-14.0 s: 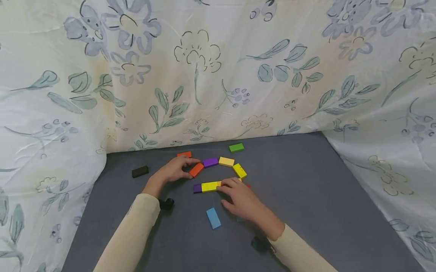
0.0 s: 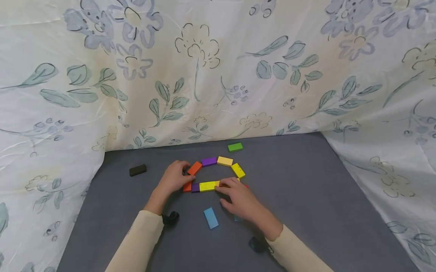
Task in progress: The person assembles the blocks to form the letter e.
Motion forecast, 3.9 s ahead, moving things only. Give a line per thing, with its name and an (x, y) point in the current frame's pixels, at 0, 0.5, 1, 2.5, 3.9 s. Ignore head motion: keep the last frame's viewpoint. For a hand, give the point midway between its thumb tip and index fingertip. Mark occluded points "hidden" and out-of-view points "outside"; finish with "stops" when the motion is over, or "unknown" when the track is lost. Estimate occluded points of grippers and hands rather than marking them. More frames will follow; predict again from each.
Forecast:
left hand: (193, 172) (192, 172) (192, 171) (193, 170) (156, 159)

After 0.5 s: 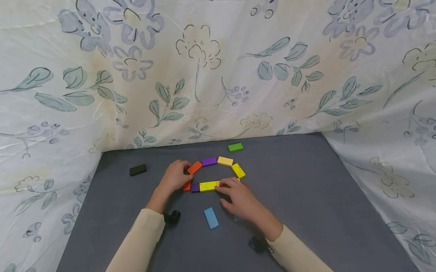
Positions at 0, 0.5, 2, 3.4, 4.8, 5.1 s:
left hand: (193, 172) (193, 171) (193, 170) (156, 160) (132, 169) (134, 172)

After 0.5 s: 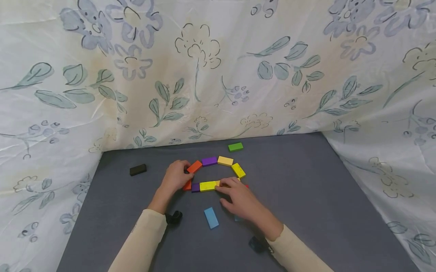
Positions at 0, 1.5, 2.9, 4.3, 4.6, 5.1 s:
left hand: (193, 171) (193, 170) (157, 160) (132, 169) (134, 172) (136, 171)

